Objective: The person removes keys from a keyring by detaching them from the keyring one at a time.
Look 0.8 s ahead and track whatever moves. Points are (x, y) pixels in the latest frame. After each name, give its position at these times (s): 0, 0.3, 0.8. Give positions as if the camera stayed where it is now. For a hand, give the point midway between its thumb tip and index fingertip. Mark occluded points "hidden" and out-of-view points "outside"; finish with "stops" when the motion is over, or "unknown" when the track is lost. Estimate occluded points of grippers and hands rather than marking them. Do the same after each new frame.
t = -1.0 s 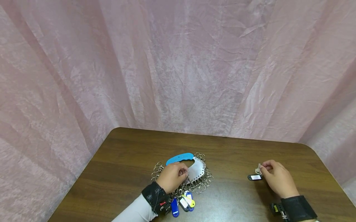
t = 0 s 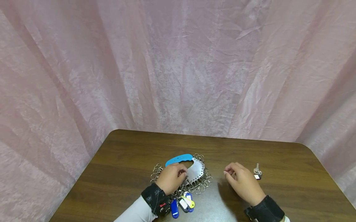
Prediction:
right hand: (222, 172) (213, 178) (194, 189)

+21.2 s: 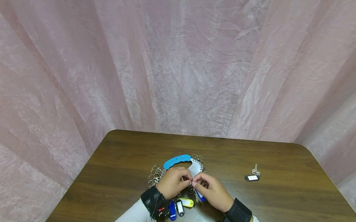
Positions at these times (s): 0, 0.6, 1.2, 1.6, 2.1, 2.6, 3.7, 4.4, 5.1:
right hand: (191, 183) (191, 183) (192, 182) (192, 183) (190, 186) (191, 184) (191, 182) (193, 180) (196, 177)

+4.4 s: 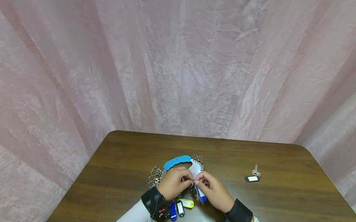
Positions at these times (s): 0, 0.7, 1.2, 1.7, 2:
key with blue tag: (201, 194) (203, 192) (205, 189) (213, 187) (221, 187)
right hand: (193, 181) (196, 178) (197, 177) (207, 175) (214, 174)

